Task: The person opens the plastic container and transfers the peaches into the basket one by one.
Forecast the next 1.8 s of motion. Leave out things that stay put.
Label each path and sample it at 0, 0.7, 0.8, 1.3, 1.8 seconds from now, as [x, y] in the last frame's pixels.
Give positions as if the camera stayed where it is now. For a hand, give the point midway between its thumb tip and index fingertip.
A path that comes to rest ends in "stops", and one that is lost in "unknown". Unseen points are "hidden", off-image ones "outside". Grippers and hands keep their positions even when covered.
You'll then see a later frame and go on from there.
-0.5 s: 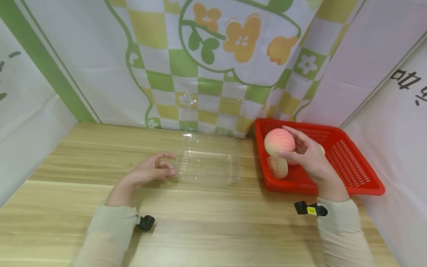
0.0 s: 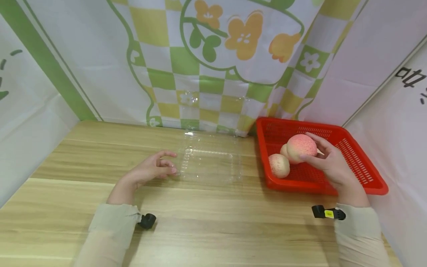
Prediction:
pink peach: [302, 148] [306, 161] [306, 162] [305, 168] [308, 171]
right hand: [294, 144] [297, 156] [298, 158] [296, 163] [298, 167]

